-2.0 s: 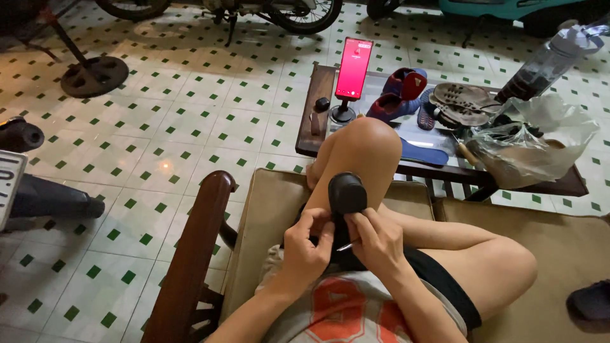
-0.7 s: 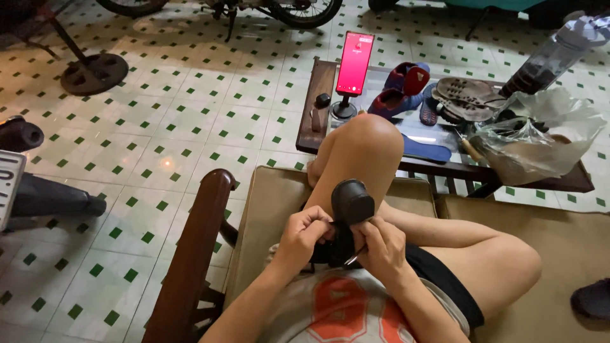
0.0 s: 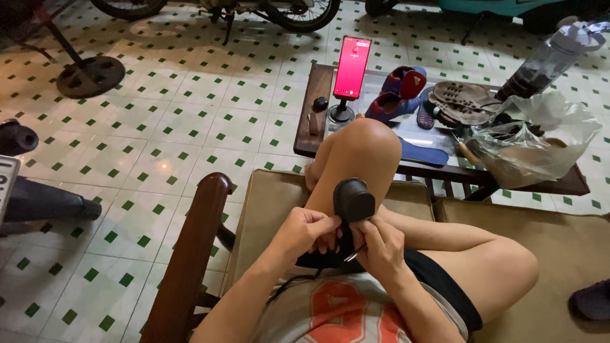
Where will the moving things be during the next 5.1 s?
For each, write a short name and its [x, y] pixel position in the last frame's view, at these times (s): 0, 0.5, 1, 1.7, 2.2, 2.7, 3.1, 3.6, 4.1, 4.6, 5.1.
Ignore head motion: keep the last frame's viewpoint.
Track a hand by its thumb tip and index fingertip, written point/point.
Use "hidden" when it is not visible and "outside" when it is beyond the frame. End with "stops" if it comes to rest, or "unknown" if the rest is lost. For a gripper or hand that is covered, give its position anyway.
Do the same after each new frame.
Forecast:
thin metal needle tool: [352, 256] [353, 258] [339, 249] [342, 260] [348, 264] [353, 271] [355, 266] [358, 234] [349, 234] [345, 234] [342, 228]
left hand: [339, 221]/[334, 240] [335, 229]/[336, 237] [335, 228]/[333, 236] [337, 228]/[328, 242] [337, 225]/[324, 220] [329, 235]/[343, 233] [333, 217]/[334, 225] [325, 222]/[329, 225] [330, 228]/[332, 230] [332, 230]/[333, 231] [342, 229]/[336, 229]
right hand: [351, 224]/[354, 230] [353, 225]/[353, 224] [349, 216]/[351, 229] [349, 231]/[348, 228] [351, 233]/[348, 234] [353, 237]/[350, 237] [350, 238]/[348, 234] [371, 244]/[364, 228] [379, 243]/[368, 246] [382, 248]/[367, 257] [359, 235]/[359, 244]

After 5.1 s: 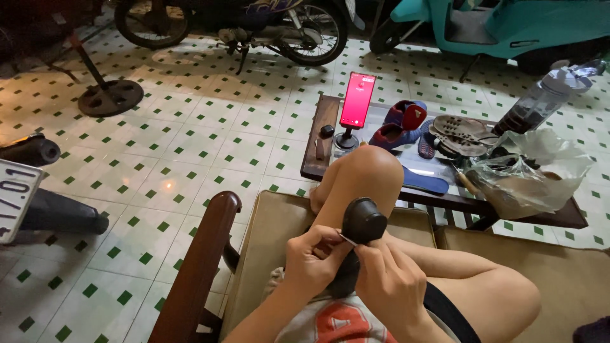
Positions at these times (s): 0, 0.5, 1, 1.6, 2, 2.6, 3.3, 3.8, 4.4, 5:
thin metal needle tool: [349, 239] [355, 228] [357, 239] hidden hidden hidden hidden hidden hidden hidden
black lace: hidden hidden [337, 301] [344, 253] [348, 224] [324, 197] [334, 241] hidden hidden hidden
left hand: [348, 243]/[343, 242] [351, 240]/[346, 234] [354, 238]/[357, 237] [342, 227]/[348, 223] [339, 215]/[338, 218] [288, 147]/[299, 145] [291, 220]/[311, 203] [344, 223]/[337, 243] [338, 236]/[337, 250] [342, 224]/[342, 237]
right hand: [365, 246]/[364, 255] [379, 240]/[368, 240] [380, 247]/[371, 245] [394, 246]/[406, 228] [354, 235]/[366, 192] [358, 232]/[370, 192] [379, 225]/[374, 198] [380, 222]/[374, 194] [381, 222]/[376, 193] [386, 222]/[380, 194]

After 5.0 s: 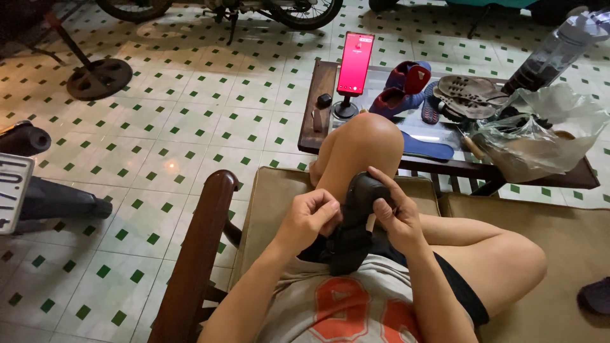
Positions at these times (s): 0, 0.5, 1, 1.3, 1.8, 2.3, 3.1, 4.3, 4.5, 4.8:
black heeled sandal: [356, 223] [355, 222] [351, 224] [350, 224] [354, 222] [356, 222] [356, 218] [376, 232] [385, 239] [397, 258]
black lace: hidden hidden [317, 274] [290, 271] hidden hidden hidden hidden hidden hidden
left hand: [337, 202]/[339, 216] [323, 255]/[322, 262] [308, 274]/[309, 278] [309, 218]/[318, 221] [341, 213]/[341, 223] [338, 208]/[339, 216] [337, 216]/[336, 224] [343, 246]/[342, 254] [349, 259]/[348, 262] [361, 281]/[359, 280]
right hand: [385, 198]/[378, 169] [379, 201]/[374, 171] [379, 200]/[372, 171] [377, 202]/[371, 172] [381, 206]/[375, 177] [390, 204]/[386, 175] [367, 222]/[368, 221] [399, 237]/[401, 234] [419, 241]/[426, 218] [419, 257]/[421, 221]

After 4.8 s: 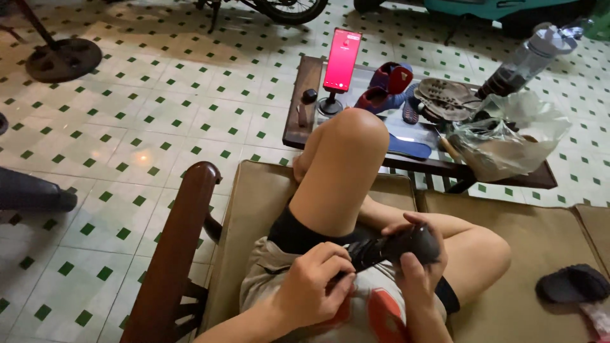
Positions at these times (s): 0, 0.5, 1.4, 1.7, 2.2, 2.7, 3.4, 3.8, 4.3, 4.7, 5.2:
black heeled sandal: [386, 251] [392, 261] [383, 247] [379, 246] [380, 247] [381, 247] [377, 245] [376, 237] [371, 236] [372, 238] [378, 235]
black lace: hidden [384, 292] hidden hidden hidden [371, 299] [365, 293] [360, 292] [343, 308] [339, 306] [338, 305]
left hand: [351, 274]/[349, 273] [361, 311]/[352, 305] unknown
right hand: [407, 250]/[408, 216] [451, 267]/[426, 225] [444, 233]/[416, 208] [439, 229]/[413, 211] [431, 231]/[407, 210] [420, 230]/[407, 207] [391, 236]/[404, 207] [386, 229]/[397, 200] [380, 229]/[391, 202] [384, 231]/[393, 202] [390, 224]/[398, 197]

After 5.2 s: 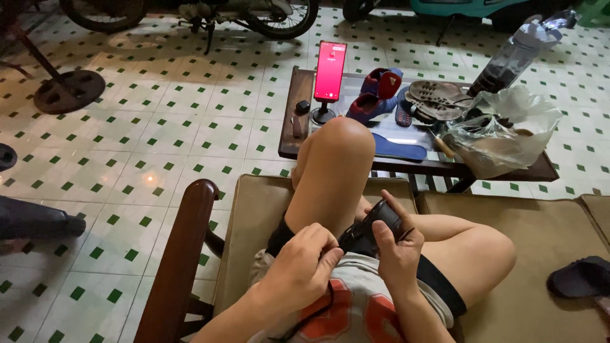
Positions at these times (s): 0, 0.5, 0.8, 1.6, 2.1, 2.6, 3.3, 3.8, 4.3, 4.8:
black heeled sandal: [366, 232] [361, 234] [361, 233] [364, 231] [362, 233] [360, 230] [344, 224] [346, 231] [345, 226] [334, 219]
black lace: [329, 304] [322, 302] [318, 299] [318, 303] [317, 304] [316, 304] [311, 299] stops
left hand: [338, 250]/[331, 256] [331, 245]/[330, 257] [332, 253]/[319, 266] [334, 256]/[317, 267] [334, 256]/[316, 267] [334, 256]/[317, 266] [316, 245]/[300, 258] [316, 253]/[301, 271] [317, 253]/[303, 269] [315, 252]/[296, 268]
right hand: [377, 220]/[385, 194] [378, 221]/[385, 193] [376, 220]/[381, 193] [378, 220]/[384, 193] [377, 219]/[381, 191] [376, 215]/[377, 190] [359, 230]/[376, 211] [339, 251]/[354, 251] [327, 258]/[333, 250] [325, 246]/[325, 245]

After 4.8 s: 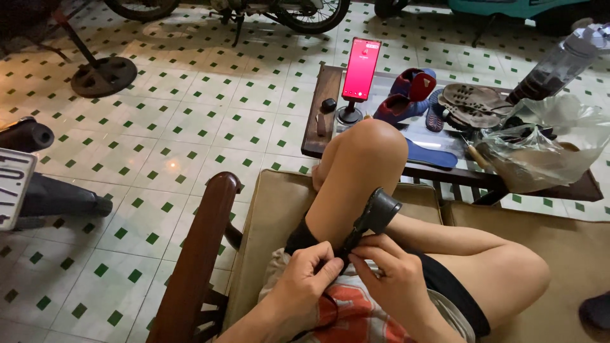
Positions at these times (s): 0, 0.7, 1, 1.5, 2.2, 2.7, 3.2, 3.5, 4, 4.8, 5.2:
black lace: [334, 311] [331, 317] [331, 315] [332, 317] [338, 313] [339, 312] [341, 311] [342, 314] [339, 315] [293, 332] [294, 327]
left hand: [342, 260]/[321, 274] [340, 260]/[323, 273] [341, 261]/[321, 273] [337, 255]/[334, 260] [333, 263]/[332, 266] [348, 264]/[340, 279] [352, 270]/[343, 275] [336, 270]/[327, 276] [345, 282]/[326, 291] [336, 266]/[331, 280] [336, 262]/[326, 275]

